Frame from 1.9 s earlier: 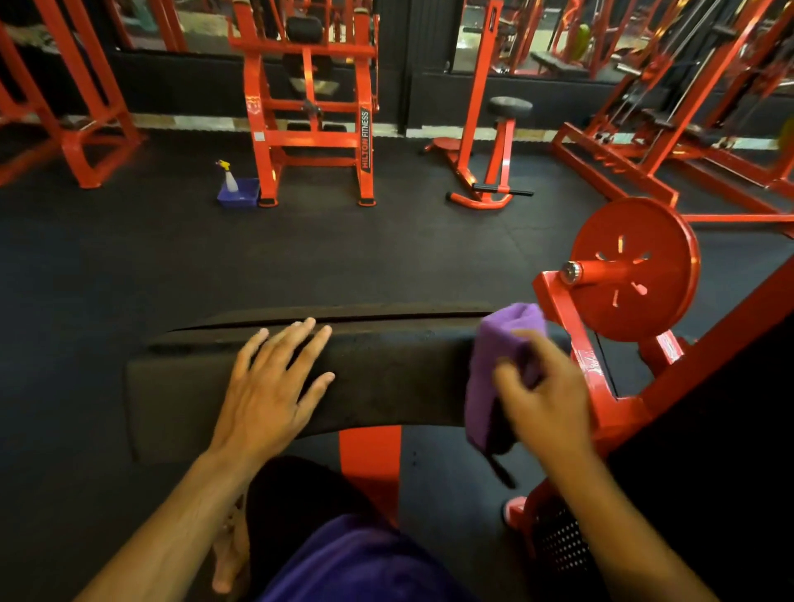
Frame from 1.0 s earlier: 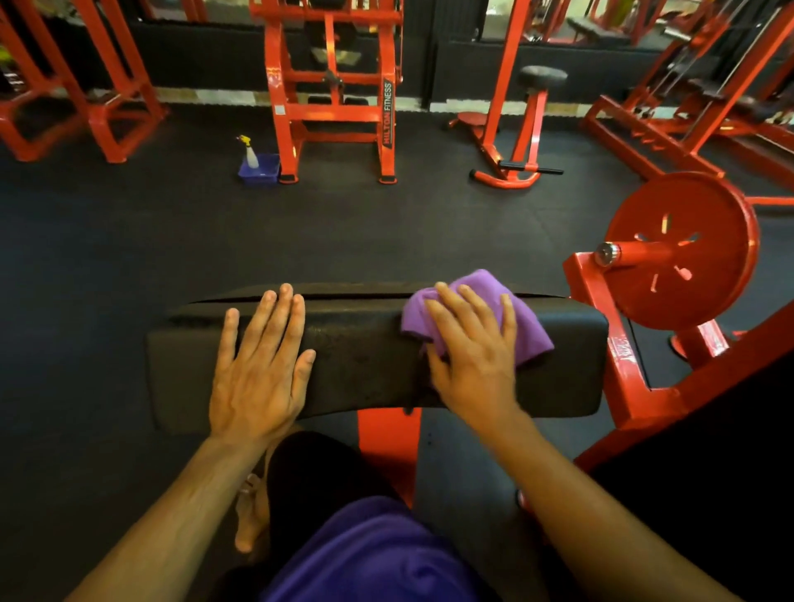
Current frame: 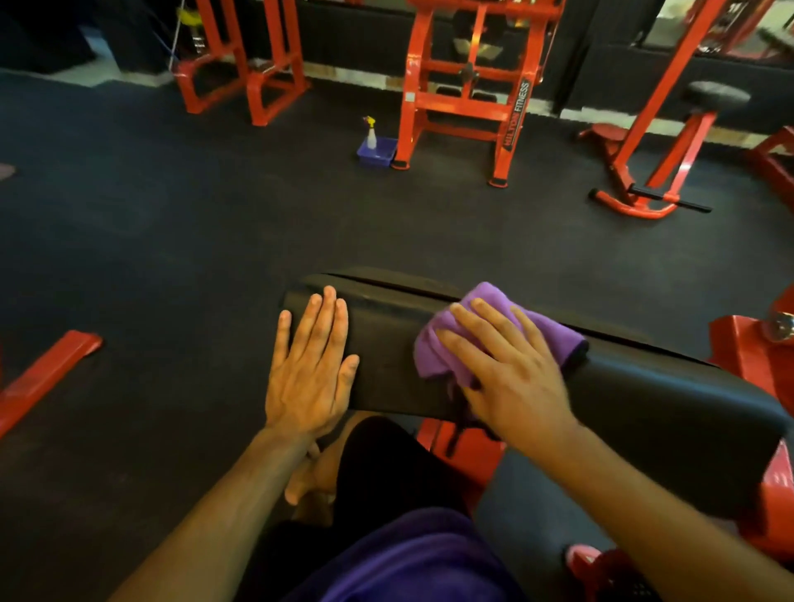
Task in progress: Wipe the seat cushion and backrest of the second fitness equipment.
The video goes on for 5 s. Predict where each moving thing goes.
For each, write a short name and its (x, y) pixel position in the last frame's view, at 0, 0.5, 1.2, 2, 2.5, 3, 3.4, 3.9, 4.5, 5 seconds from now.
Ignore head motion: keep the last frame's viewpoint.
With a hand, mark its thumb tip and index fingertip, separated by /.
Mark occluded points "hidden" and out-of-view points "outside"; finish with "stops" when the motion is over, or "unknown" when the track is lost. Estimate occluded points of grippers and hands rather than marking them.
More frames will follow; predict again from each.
purple cleaning cloth: (491, 338) (422, 350) (381, 358) (321, 360) (502, 415) outside (792, 478) (784, 466) (748, 517) (662, 329)
left hand: (350, 353)/(335, 301) (280, 320)/(261, 278) (317, 271)/(347, 276) (319, 274)/(337, 280) (405, 251)/(416, 228) (728, 417)/(733, 362) (751, 421)/(762, 372) (736, 419)/(750, 372) (724, 412)/(738, 367) (729, 417)/(746, 369)
right hand: (465, 373)/(446, 323) (419, 404)/(385, 359) (386, 421)/(335, 382) (317, 406)/(295, 396) (500, 441)/(475, 385) outside (753, 468)/outside (764, 454)/(793, 451) (746, 491)/(747, 464) (666, 325)/(656, 325)

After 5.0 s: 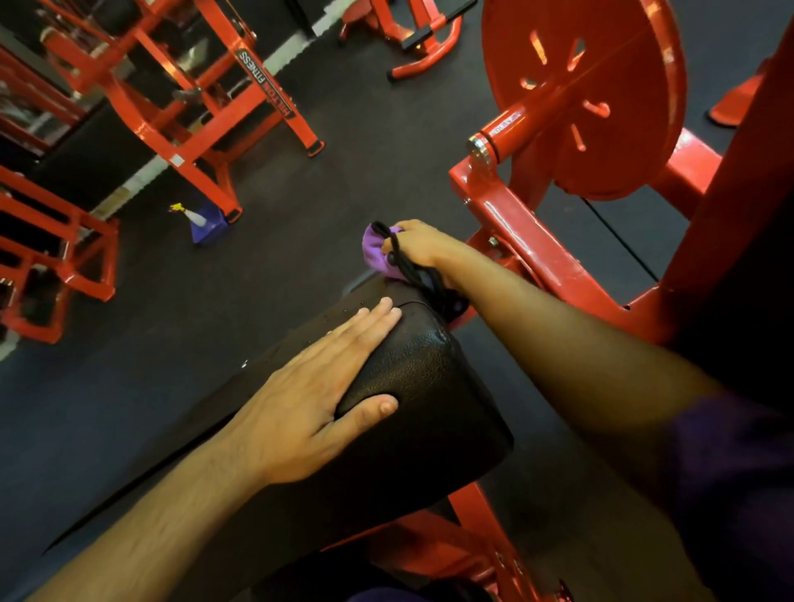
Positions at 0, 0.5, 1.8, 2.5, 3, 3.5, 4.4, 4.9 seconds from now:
purple cleaning cloth: (392, 257) (412, 259) (11, 472) (125, 494) (109, 506) outside outside outside
left hand: (391, 395)/(391, 308) (388, 395)/(388, 306) outside/(88, 596) outside unknown
right hand: (390, 252)/(387, 257) (406, 256)/(397, 254) outside (119, 511)/(136, 496) (111, 517)/(123, 516) outside outside outside

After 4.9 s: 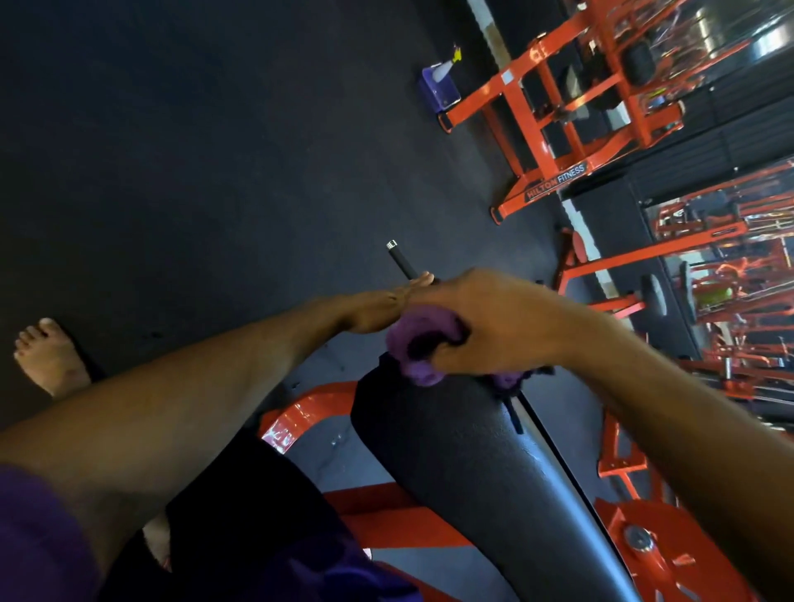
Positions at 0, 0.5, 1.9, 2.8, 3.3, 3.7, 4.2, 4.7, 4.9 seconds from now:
purple cleaning cloth: (428, 345) (522, 391) (516, 388) (603, 505) (605, 503) (648, 541) (608, 504) (615, 521) (631, 545)
right hand: (431, 355)/(403, 326) (522, 425)/(511, 360) (513, 406)/(524, 360) (596, 509)/(596, 478) (598, 509)/(597, 480) (646, 547)/(652, 513) (604, 511)/(606, 482) (611, 532)/(607, 507) (625, 561)/(624, 540)

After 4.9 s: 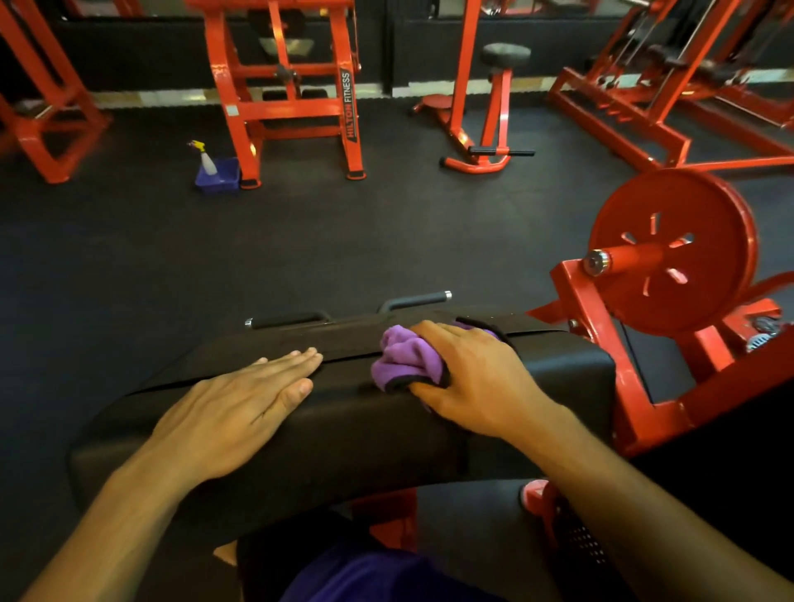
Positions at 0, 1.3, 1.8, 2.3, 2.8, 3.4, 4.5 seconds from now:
purple cleaning cloth: (413, 357) (484, 316) (502, 320) (463, 304) (468, 299) (395, 309) (330, 324)
left hand: (301, 382)/(322, 352) (395, 354)/(406, 331) unknown
right hand: (407, 381)/(417, 356) (478, 326)/(469, 319) (505, 335)/(497, 325) (455, 313)/(453, 303) (463, 307)/(464, 299) (384, 321)/(387, 316) (328, 341)/(322, 329)

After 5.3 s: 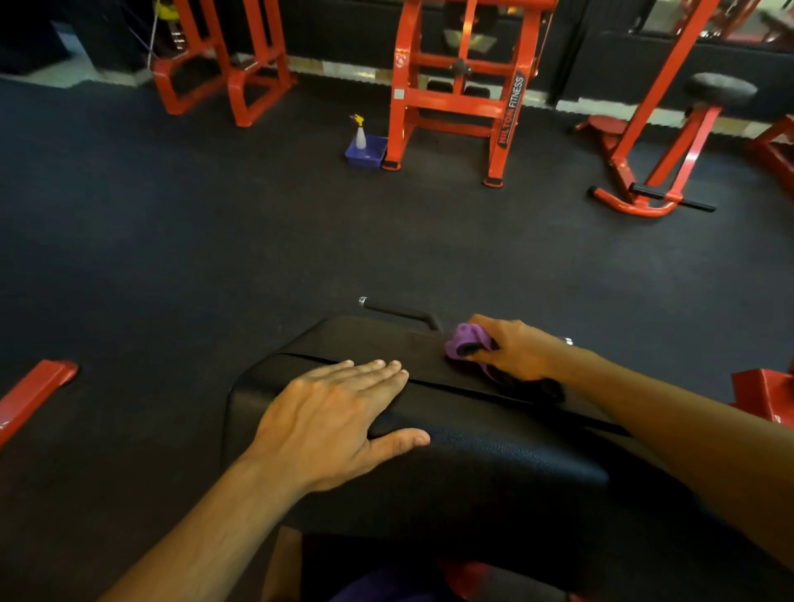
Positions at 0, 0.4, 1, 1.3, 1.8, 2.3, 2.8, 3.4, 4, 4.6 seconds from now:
purple cleaning cloth: (473, 345) (510, 331) (442, 323) (470, 326) (416, 336) (409, 335) (344, 322) (374, 291) (346, 312) (372, 312)
left hand: (422, 424)/(398, 374) (419, 345)/(412, 277) (415, 271)/(423, 265) (369, 402)/(370, 356) (360, 394)/(351, 362) (331, 405)/(331, 359) (304, 408)/(319, 361) (308, 370)/(324, 356) (347, 346)/(358, 323) (349, 346)/(358, 325)
right hand: (461, 355)/(463, 342) (523, 303)/(493, 279) (447, 326)/(451, 312) (437, 328)/(455, 336) (391, 330)/(410, 329) (377, 311)/(391, 313) (319, 314)/(334, 310) (346, 277)/(357, 271) (339, 312)/(334, 304) (371, 321)/(364, 309)

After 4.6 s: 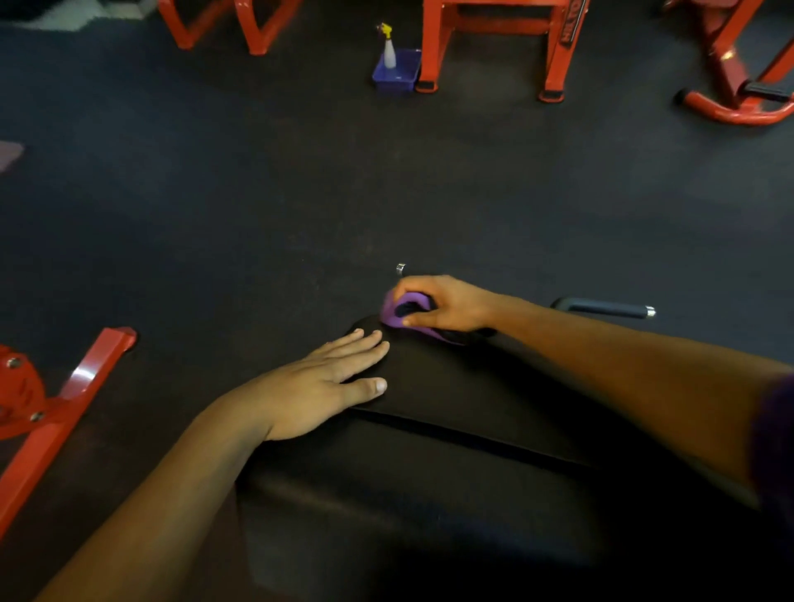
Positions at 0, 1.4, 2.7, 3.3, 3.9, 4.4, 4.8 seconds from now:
purple cleaning cloth: (413, 313) (531, 339) (705, 372) outside (682, 362) outside (641, 358)
left hand: (386, 383)/(396, 344) (490, 377)/(485, 341) (596, 405)/(570, 357) (596, 410)/(577, 356) (684, 447)/(687, 402) (669, 447)/(670, 396) (635, 442)/(642, 385)
right hand: (412, 324)/(403, 309) (528, 345)/(504, 321) (687, 384)/(675, 364) (790, 382)/(781, 355) (674, 375)/(661, 359) (763, 373)/(754, 367) (630, 345)/(633, 355)

